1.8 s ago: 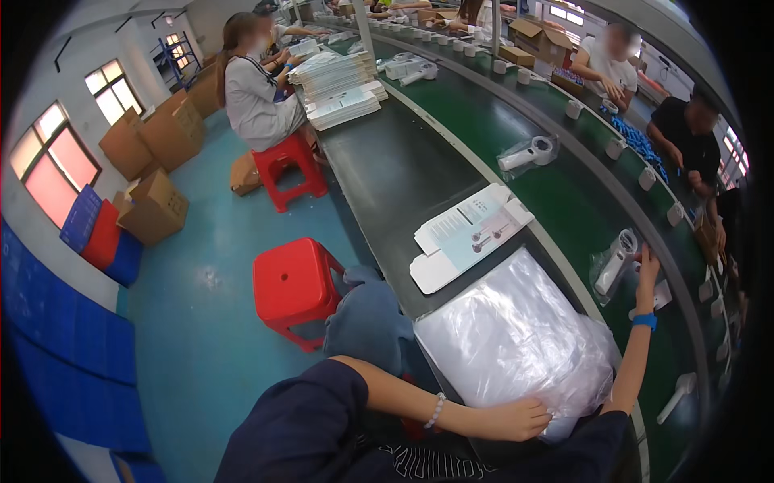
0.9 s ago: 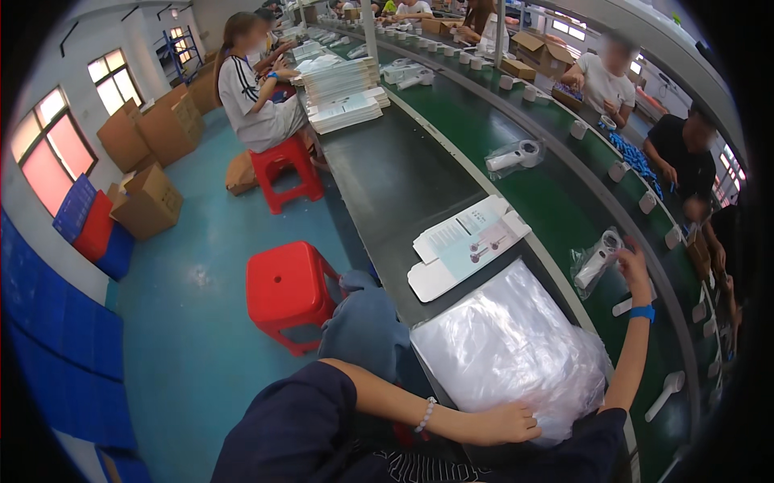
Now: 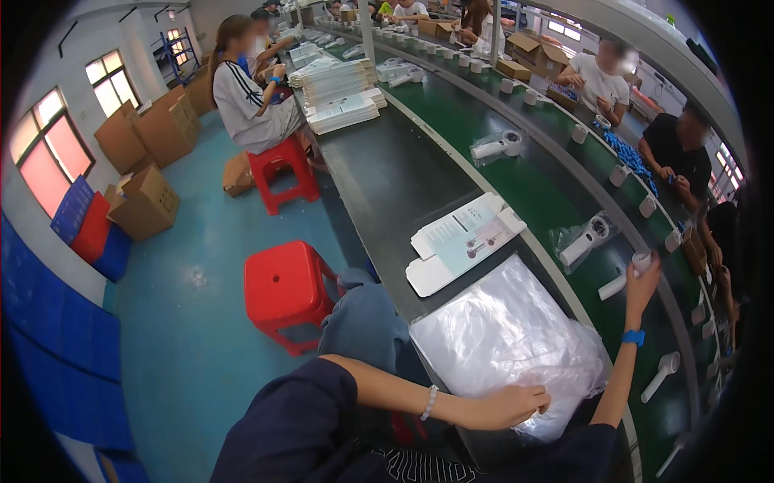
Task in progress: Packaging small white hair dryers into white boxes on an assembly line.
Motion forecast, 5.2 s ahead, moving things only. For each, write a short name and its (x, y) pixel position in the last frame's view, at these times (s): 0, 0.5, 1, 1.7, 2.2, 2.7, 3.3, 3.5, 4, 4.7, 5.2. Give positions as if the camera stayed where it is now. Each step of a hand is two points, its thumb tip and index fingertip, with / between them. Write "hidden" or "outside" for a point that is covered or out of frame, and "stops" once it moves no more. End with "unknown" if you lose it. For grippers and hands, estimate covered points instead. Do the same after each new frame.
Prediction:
small white hair dryer: (626, 277) (621, 328) (622, 402) (614, 414) (588, 392) (570, 398) (568, 395) (569, 376) (613, 266) (591, 249) (591, 249)
small white hair dryer: (660, 376) (660, 376) (660, 376) (660, 376) (660, 376) (660, 376) (660, 376) (660, 376) (660, 376) (630, 314) (632, 311)
clear plastic bag: (556, 368) (567, 374) (563, 365) (575, 370) (573, 365) (574, 370) (574, 369) (572, 365) (608, 272) (588, 254) (588, 254)
left hand: (528, 416)/(538, 411) (541, 414)/(555, 409) (543, 404)/(560, 392) (548, 415)/(584, 390) (548, 417)/(589, 367) (538, 420)/(585, 380) (544, 412)/(588, 376) (554, 396)/(591, 346) (501, 447)/(520, 441) (514, 438)/(525, 434) (518, 431)/(521, 428)
right hand: (634, 265)/(652, 250) (616, 333)/(637, 310) (625, 417)/(652, 381) (603, 433)/(639, 401) (587, 411)/(607, 366) (555, 413)/(593, 379) (545, 401)/(596, 367) (526, 415)/(582, 352) (633, 241)/(629, 242) (633, 292)/(639, 293) (660, 300)/(657, 293)

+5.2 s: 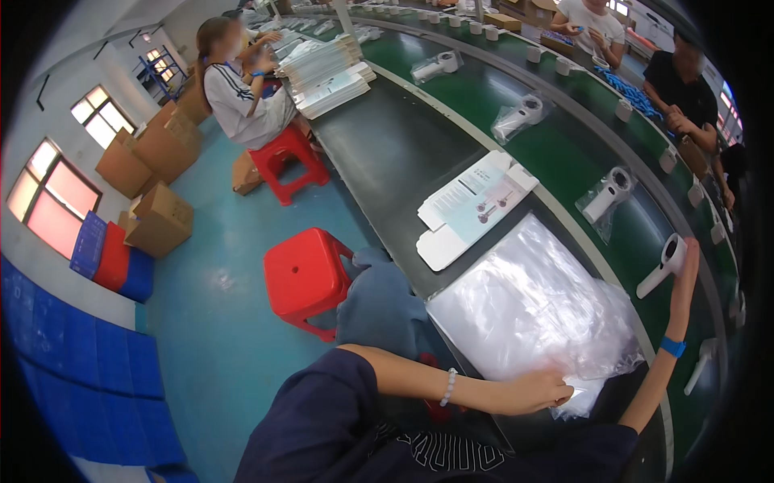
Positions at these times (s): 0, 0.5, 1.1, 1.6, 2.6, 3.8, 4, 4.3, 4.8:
small white hair dryer: (664, 264) (657, 297) (678, 375) (638, 393) (603, 346) (650, 260) (666, 271) stops
clear plastic bag: (588, 348) (593, 348) (592, 333) (599, 336) (607, 339) (648, 264) (666, 275) stops
white printed product box: (476, 209) (476, 209) (476, 209) (476, 209) (476, 209) (489, 204) (529, 198) (561, 211) (613, 279)
left hand: (554, 401)/(557, 399) (554, 404)/(563, 398) (576, 377)/(599, 359) (576, 394)/(609, 364) (593, 376)/(621, 308) (496, 229)/(477, 154) (512, 239)/(510, 156) (535, 243)/(543, 179) (559, 293)/(587, 234)
right hand: (689, 246)/(685, 238) (679, 299)/(667, 294) unknown

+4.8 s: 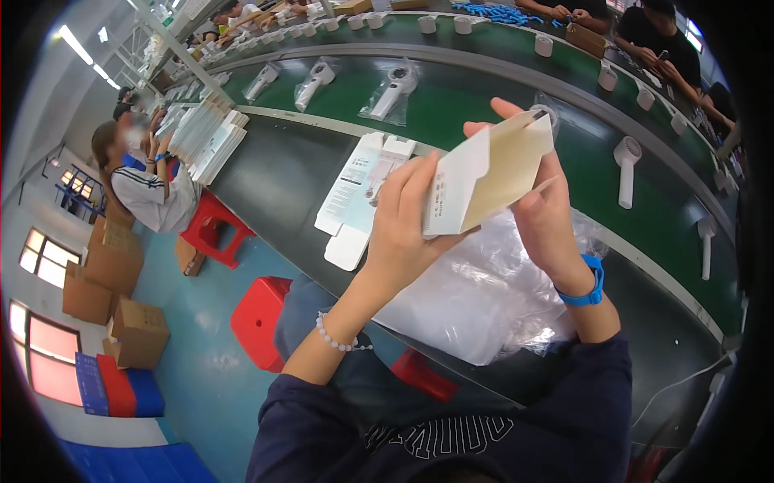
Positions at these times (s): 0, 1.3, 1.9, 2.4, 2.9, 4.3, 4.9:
white printed product box: (486, 178) (455, 226) (446, 217) (435, 84) (344, 91) stops
white printed product box: (360, 199) (360, 199) (360, 199) (360, 199) (358, 209) (461, 266) (469, 268)
left hand: (460, 225)/(431, 151) (484, 263)/(443, 233) (478, 264)/(421, 219) (395, 218)/(351, 156) (382, 213)/(343, 157) (479, 292)/(463, 246) (471, 250)/(441, 215)
right hand: (530, 201)/(499, 104) (496, 227)/(493, 219) (482, 251)/(475, 189) (439, 118)/(431, 87) (450, 151)/(455, 115) (484, 330)/(503, 231) (479, 281)/(517, 145)

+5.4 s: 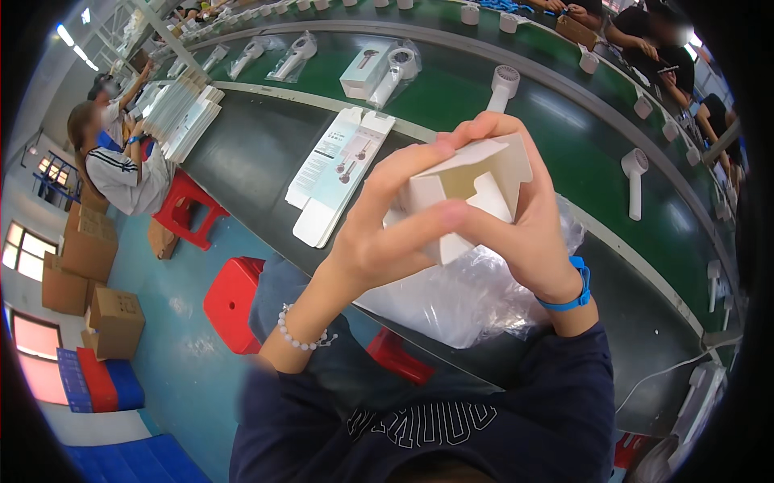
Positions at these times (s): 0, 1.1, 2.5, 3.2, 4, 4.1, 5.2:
small white hair dryer: (502, 89) (502, 89) (502, 89) (363, 62) (587, 247) (596, 262) (584, 395)
clear plastic bag: hidden hidden hidden hidden (521, 249) (519, 246) (534, 266)
white printed product box: (466, 196) (435, 169) (467, 93) (449, 89) stops
left hand: (459, 222)/(467, 202) (442, 221)/(413, 201) (493, 341)/(514, 325) (513, 332)/(521, 318) (510, 308)/(511, 302) (507, 305)/(509, 300) (524, 301)/(529, 290)
right hand: (450, 210)/(467, 129) (454, 177)/(453, 140) (467, 112)/(470, 86) (397, 47)/(418, 39) (637, 237)/(608, 199) (642, 259)/(620, 210) (593, 425)/(609, 363)

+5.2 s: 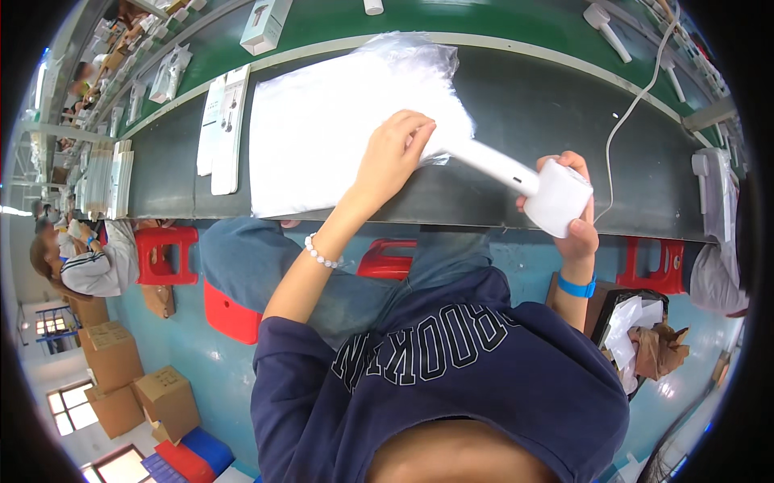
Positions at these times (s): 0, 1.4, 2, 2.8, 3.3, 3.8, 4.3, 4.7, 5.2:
small white hair dryer: (526, 182) outside outside (262, 15) (248, 17) (232, 36) stops
small white hair dryer: (374, 6) (374, 6) (374, 6) (374, 6) (374, 6) (411, 2) (450, 2) (468, 2) (478, 15)
clear plastic bag: (417, 103) outside outside (261, 16) (248, 16) (233, 37) stops
white printed product box: (265, 24) (265, 24) (272, 7) (222, 28) (212, 43) stops
left hand: (431, 140)/(430, 128) (445, 22)/outside outside (280, 21)/(265, 9) (275, 37)/(262, 19) (420, 187)/(433, 173) (445, 166)/(430, 134) (451, 165)/(458, 149) (436, 141)/(439, 135)
right hand: (573, 221)/(556, 153) (433, 52)/outside outside outside outside outside outside (466, 1)/outside (520, 14)/(505, 6)

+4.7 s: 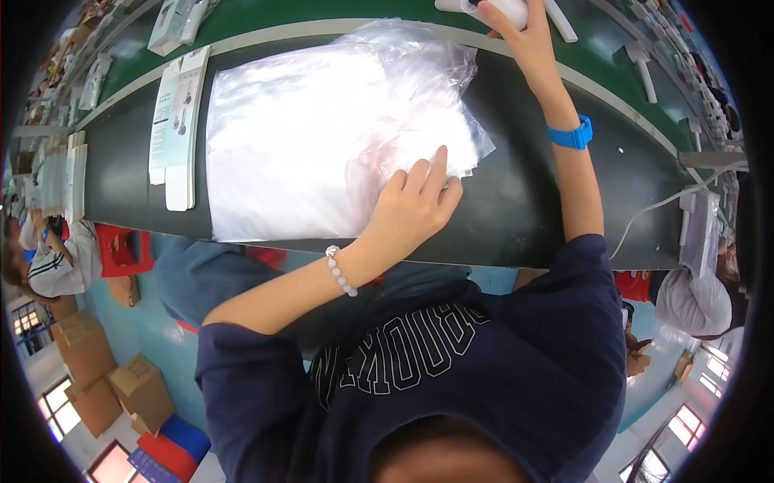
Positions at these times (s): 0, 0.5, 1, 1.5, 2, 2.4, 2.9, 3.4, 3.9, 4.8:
small white hair dryer: (490, 8) (497, 27) (524, 157) (499, 153) (492, 90) outside outside outside outside outside
clear plastic bag: (411, 133) (408, 117) (415, 107) (438, 114) (460, 87) (394, 19) outside outside outside outside
white printed product box: (180, 126) (180, 126) (180, 126) (180, 126) (180, 126) (180, 126) (192, 119) (192, 113) (162, 69) (142, 42)
left hand: (431, 193)/(442, 177) (419, 169)/(424, 165) (443, 173)/(454, 124) (482, 199)/(511, 121) (476, 148)/(509, 47) outside (216, 110)/(162, 94) (217, 110)/(163, 90) (189, 89)/(132, 62) (224, 71)/(137, 26)
right hand: (484, 5)/outside (548, 36)/(527, 17) (571, 202)/(546, 127) (491, 173)/(518, 117) (448, 163)/(508, 39) outside outside outside outside (153, 37)/outside

